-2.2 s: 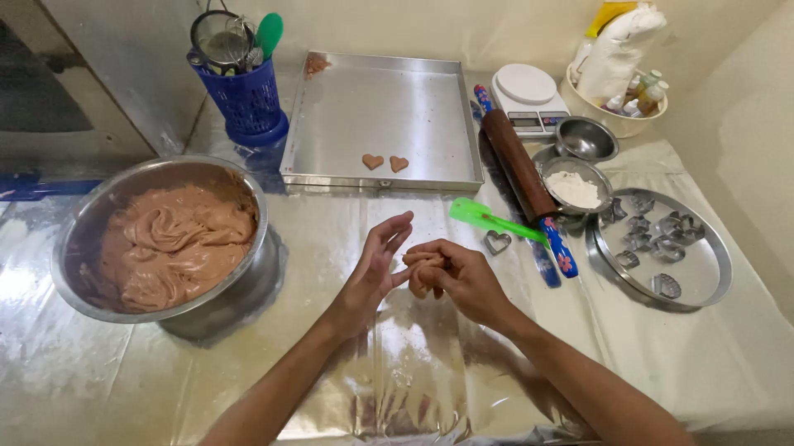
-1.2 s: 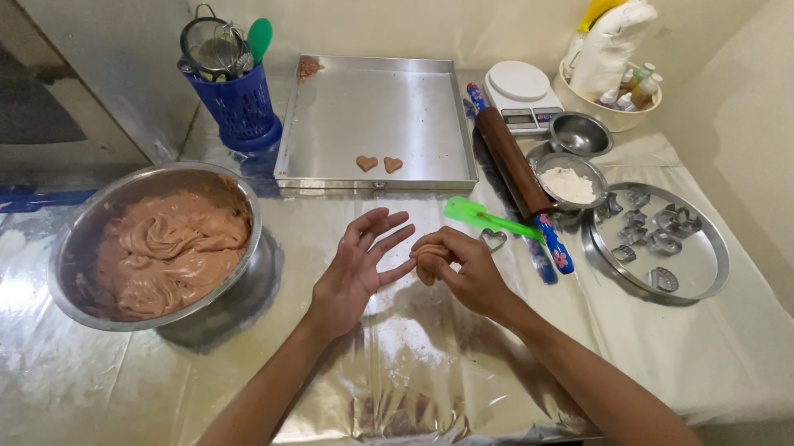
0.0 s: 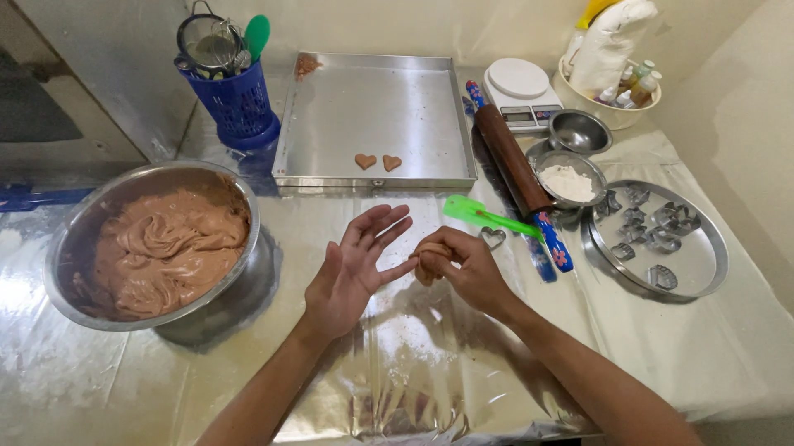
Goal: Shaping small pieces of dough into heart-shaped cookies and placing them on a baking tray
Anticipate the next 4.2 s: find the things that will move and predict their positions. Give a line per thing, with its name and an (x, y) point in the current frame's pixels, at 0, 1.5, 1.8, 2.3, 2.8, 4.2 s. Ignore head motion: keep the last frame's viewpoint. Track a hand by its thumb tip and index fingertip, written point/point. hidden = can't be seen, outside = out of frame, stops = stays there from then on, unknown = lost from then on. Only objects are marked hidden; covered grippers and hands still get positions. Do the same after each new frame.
small piece of brown dough: (429, 264) (429, 264) (411, 260) (420, 273) (425, 261) (437, 252)
left hand: (324, 241)/(384, 206) (397, 264)/(377, 220) (401, 264)/(379, 221) (412, 275)/(396, 232) (419, 277)/(401, 228) (399, 271)/(365, 213)
right hand: (418, 256)/(413, 252) (422, 255)/(419, 240) (416, 272)/(404, 235) (414, 273)/(407, 265) (411, 277)/(410, 249) (424, 260)/(429, 233)

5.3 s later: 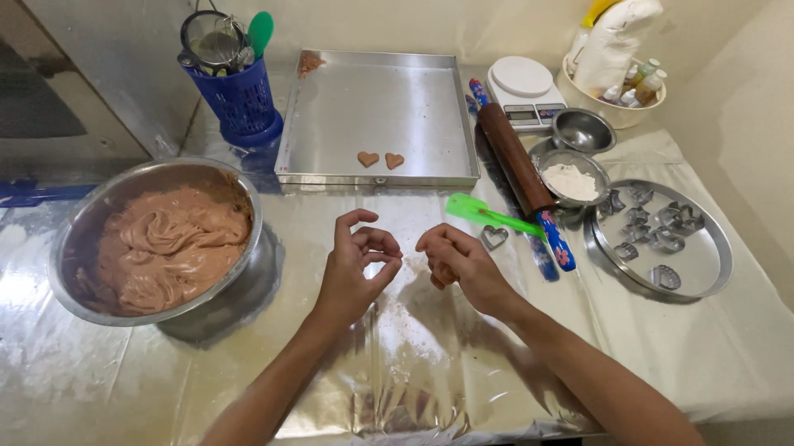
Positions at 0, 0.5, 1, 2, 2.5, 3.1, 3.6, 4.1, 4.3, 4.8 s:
small piece of brown dough: (440, 271) (430, 252) (435, 251) (439, 229) (399, 241) (425, 228) (428, 226) (430, 224) (439, 220) (455, 218)
left hand: (398, 264)/(373, 219) (395, 266)/(392, 230) (401, 265)/(396, 233) (399, 259)/(395, 227) (379, 243)/(376, 226) (374, 239)/(375, 222) (371, 239)/(370, 222) (374, 239)/(373, 222) stops
right hand: (432, 241)/(420, 248) (423, 273)/(423, 238) (420, 252)/(433, 255) (437, 230)/(431, 206) (399, 243)/(388, 238) (438, 197)/(406, 197) (401, 232)/(406, 231) (428, 209)/(426, 187) (434, 230)/(433, 208) (458, 197)/(444, 213)

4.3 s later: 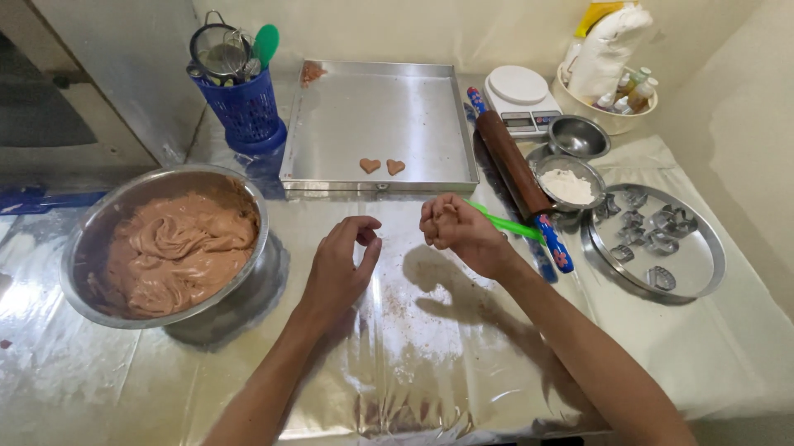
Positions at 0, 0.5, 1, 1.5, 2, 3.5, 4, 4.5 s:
small piece of brown dough: (443, 223) (458, 221) (457, 228) (413, 256) (367, 263) (425, 262) hidden hidden
left hand: (377, 241)/(379, 225) (382, 244)/(383, 229) (392, 249)/(388, 231) (423, 276)/(417, 223) (349, 218)/(366, 260) (340, 212)/(356, 208) (320, 205)/(335, 198) (319, 201)/(337, 195)
right hand: (438, 233)/(438, 212) (462, 202)/(448, 217) (472, 189)/(463, 225) (402, 267)/(411, 246) (462, 195)/(445, 211) (423, 267)/(421, 255) (381, 257)/(371, 222) (372, 255)/(358, 216)

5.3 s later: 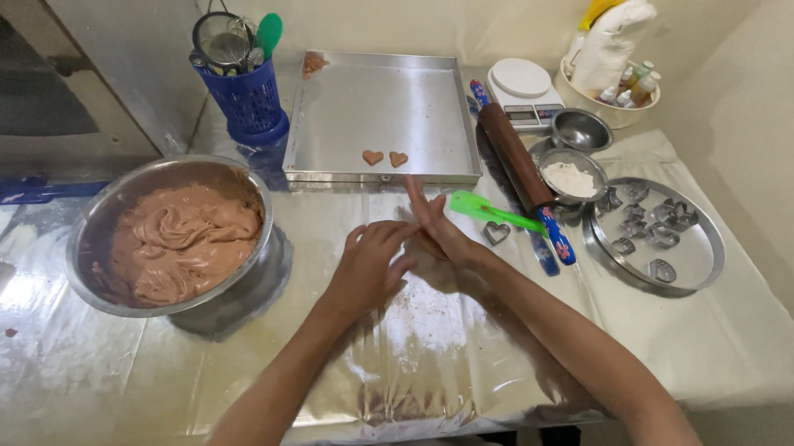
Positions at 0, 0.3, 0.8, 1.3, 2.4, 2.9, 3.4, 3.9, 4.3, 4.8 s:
small piece of brown dough: (428, 249) (435, 250) (436, 248) (431, 252) hidden hidden (417, 262) (418, 268) (419, 267) (418, 259)
left hand: (411, 261)/(418, 227) (428, 250)/(427, 231) (433, 255)/(421, 249) (433, 257)/(427, 249) (329, 195)/(325, 182) (320, 190)/(321, 180) (324, 192)/(322, 181) (321, 189)/(321, 180) (323, 192)/(327, 182) (354, 204)/(354, 195)
right hand: (437, 201)/(401, 177) (451, 194)/(402, 174) (465, 178)/(421, 168) (466, 176)/(423, 168) (369, 245)/(357, 201) (361, 251)/(356, 196) (399, 203)/(392, 171) (354, 250)/(341, 196) (349, 244)/(348, 186) (393, 195)/(392, 153)

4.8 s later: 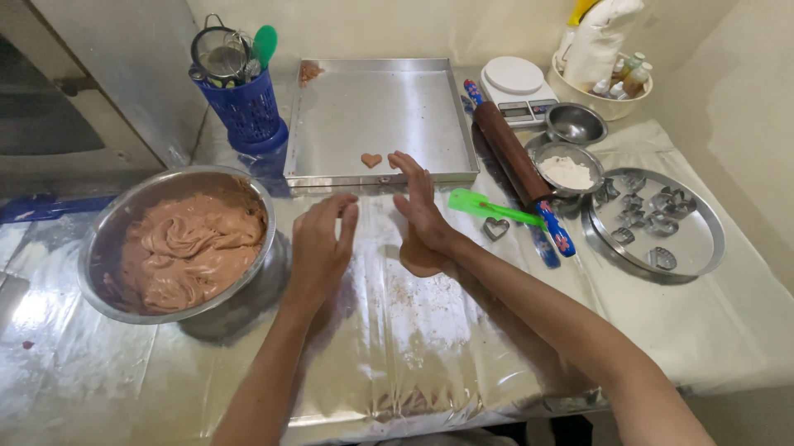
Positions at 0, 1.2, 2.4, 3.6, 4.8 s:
small piece of brown dough: (421, 256) (425, 246) (425, 239) (425, 238) (427, 246)
heart-shaped metal cookie cutter: (495, 228) (495, 228) (495, 228) (500, 223) (436, 250)
left hand: (355, 205)/(355, 196) (423, 219)/(411, 212) (447, 261)/(439, 221) (454, 252)/(444, 213) (418, 252)/(420, 235)
right hand: (393, 195)/(390, 154) (419, 188)/(405, 184) (458, 191)/(462, 184) (499, 242)/(500, 219) (448, 245)/(450, 233)

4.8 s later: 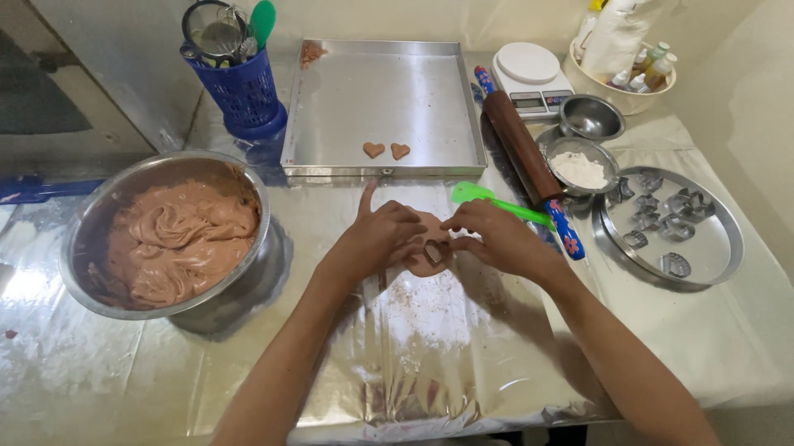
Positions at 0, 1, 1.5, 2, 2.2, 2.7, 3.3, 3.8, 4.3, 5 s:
small rounded metal cookie cutter: (635, 239) (635, 239) (635, 239) (635, 239) (635, 239) (634, 239) (523, 194) (421, 223) stops
left hand: (417, 251)/(420, 233) (437, 259)/(425, 248) (436, 263)/(429, 227) (404, 224)/(399, 215) (400, 219)/(394, 212) (403, 219)/(394, 214) (402, 215)/(396, 212) (400, 222)/(400, 216) (422, 236)/(418, 219) (420, 238)/(413, 229)
right hand: (449, 246)/(452, 233) (458, 247)/(451, 246) (462, 248)/(466, 240) (636, 205)/(647, 220) (647, 227)/(646, 227) (634, 242)/(627, 231) (525, 204)/(524, 188) (427, 224)/(432, 221) (437, 229)/(429, 213) (435, 233)/(439, 229)

